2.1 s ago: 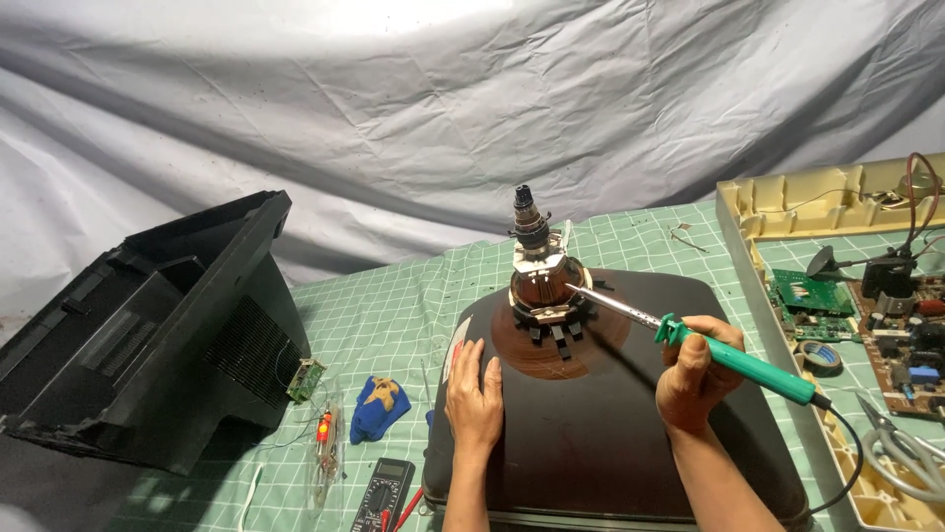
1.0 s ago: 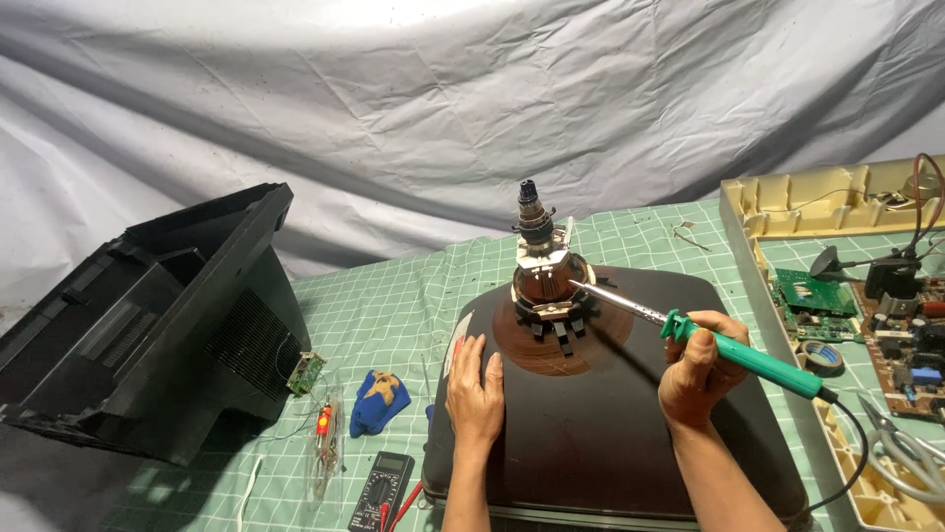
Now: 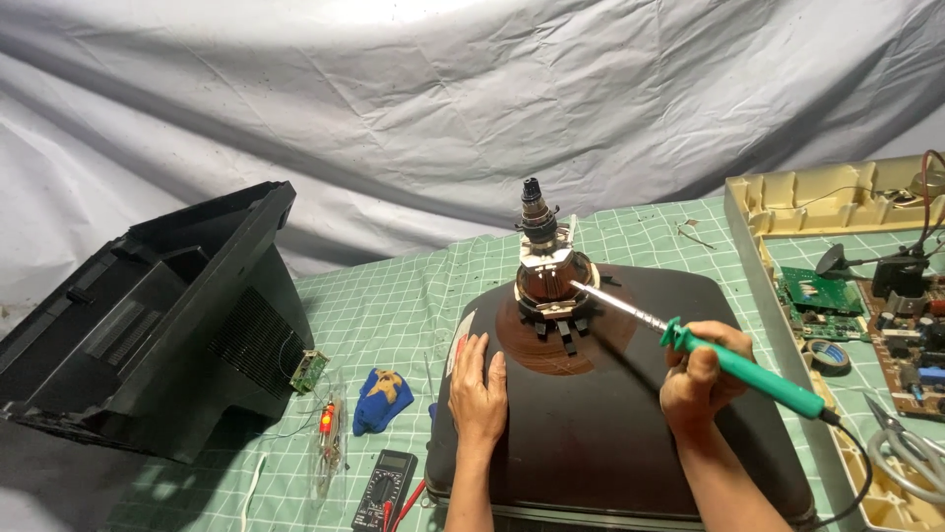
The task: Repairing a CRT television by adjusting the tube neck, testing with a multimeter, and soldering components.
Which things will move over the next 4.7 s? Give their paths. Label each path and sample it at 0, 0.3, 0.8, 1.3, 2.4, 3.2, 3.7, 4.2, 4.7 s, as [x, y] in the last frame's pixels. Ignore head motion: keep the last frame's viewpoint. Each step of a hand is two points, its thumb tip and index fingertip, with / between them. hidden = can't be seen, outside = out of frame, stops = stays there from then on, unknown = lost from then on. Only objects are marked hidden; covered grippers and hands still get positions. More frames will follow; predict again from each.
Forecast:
green-handled soldering iron: [700, 346] [662, 364] [651, 366] [648, 368] [607, 377] [604, 377] [603, 379] [556, 412] [522, 406]
right hand: [707, 350]/[697, 335] [659, 380]/[655, 352] [644, 374]/[650, 352] [641, 383]/[650, 358] [590, 380]/[597, 367] [585, 376]/[592, 364] [584, 381]/[591, 368] [539, 402]/[542, 395] [506, 392]/[507, 387]

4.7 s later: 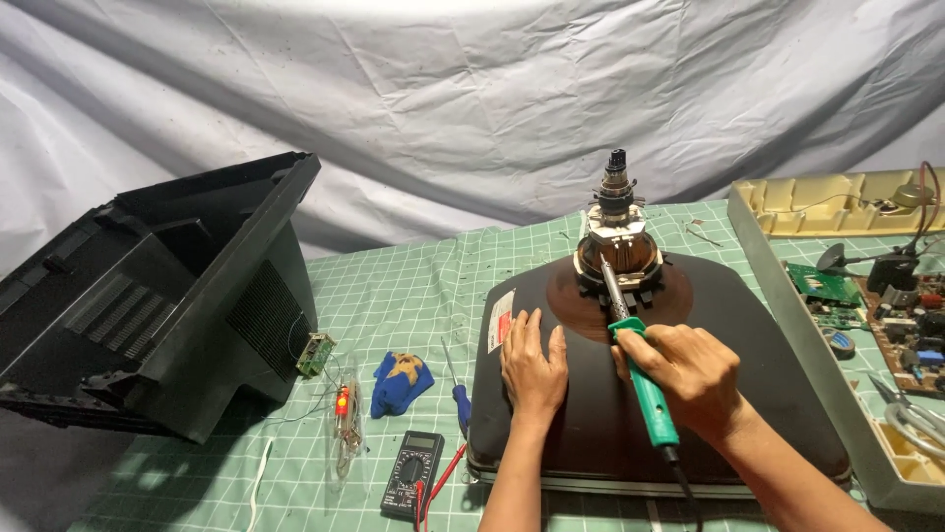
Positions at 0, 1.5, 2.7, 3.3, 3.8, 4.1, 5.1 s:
green-handled soldering iron: [636, 355] [562, 346] [597, 372] [596, 372] [601, 372] [603, 374] [612, 371]
right hand: [616, 343]/[621, 337] [566, 349]/[575, 359] [604, 367]/[589, 362] [603, 367]/[585, 358] [606, 367]/[592, 362] [604, 367]/[593, 360] [607, 372]/[610, 369]

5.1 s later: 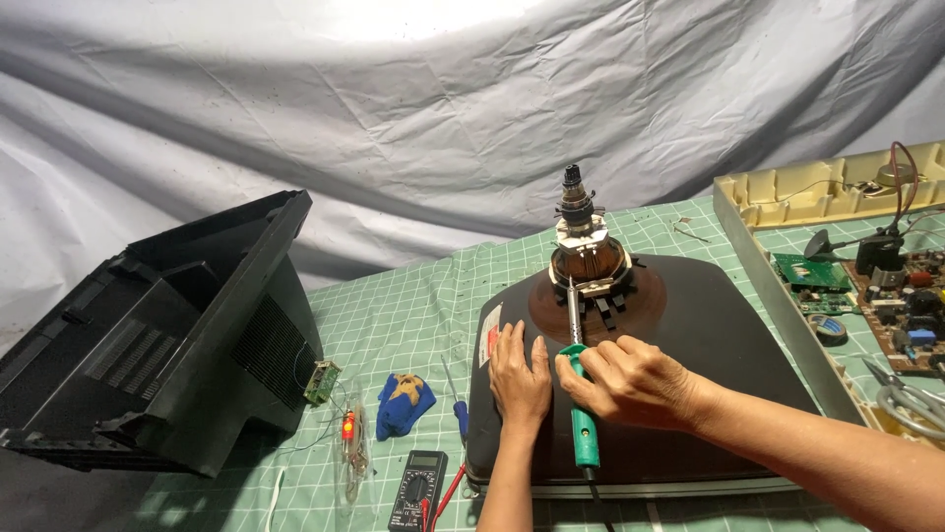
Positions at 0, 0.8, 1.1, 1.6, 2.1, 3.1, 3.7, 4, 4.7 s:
green-handled soldering iron: [579, 374] [597, 368] [611, 362] [634, 369] [620, 365] [623, 355] [619, 351] [630, 348] [627, 350]
right hand: [574, 375]/[577, 372] [590, 368]/[578, 355] [599, 364]/[592, 347] [623, 370]/[604, 348] [609, 365]/[597, 344] [603, 344]/[596, 327] [597, 345]/[604, 345] [602, 375]/[609, 327] [610, 370]/[623, 348]

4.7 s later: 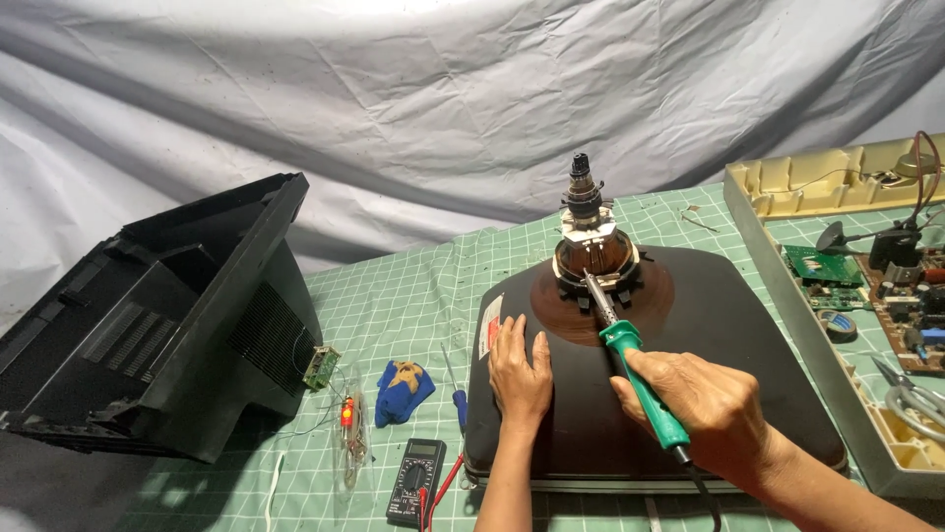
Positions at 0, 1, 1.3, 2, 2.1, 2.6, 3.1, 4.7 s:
green-handled soldering iron: [633, 359] [639, 357] [637, 357] [646, 355] [646, 354] [692, 361] [713, 352] [734, 332]
left hand: [540, 337]/[522, 318] [539, 337]/[521, 317] [539, 338]/[521, 317] [539, 337]/[521, 317] [539, 337]/[521, 318] [539, 337]/[522, 317] [539, 338]/[522, 318] [519, 505]/[514, 492]
right hand: [615, 380]/[630, 358] [624, 374]/[634, 358] [623, 372]/[633, 358] [632, 368]/[639, 353] [634, 367]/[642, 352] [683, 378]/[691, 358] [707, 368]/[705, 348] [724, 330]/[728, 324]

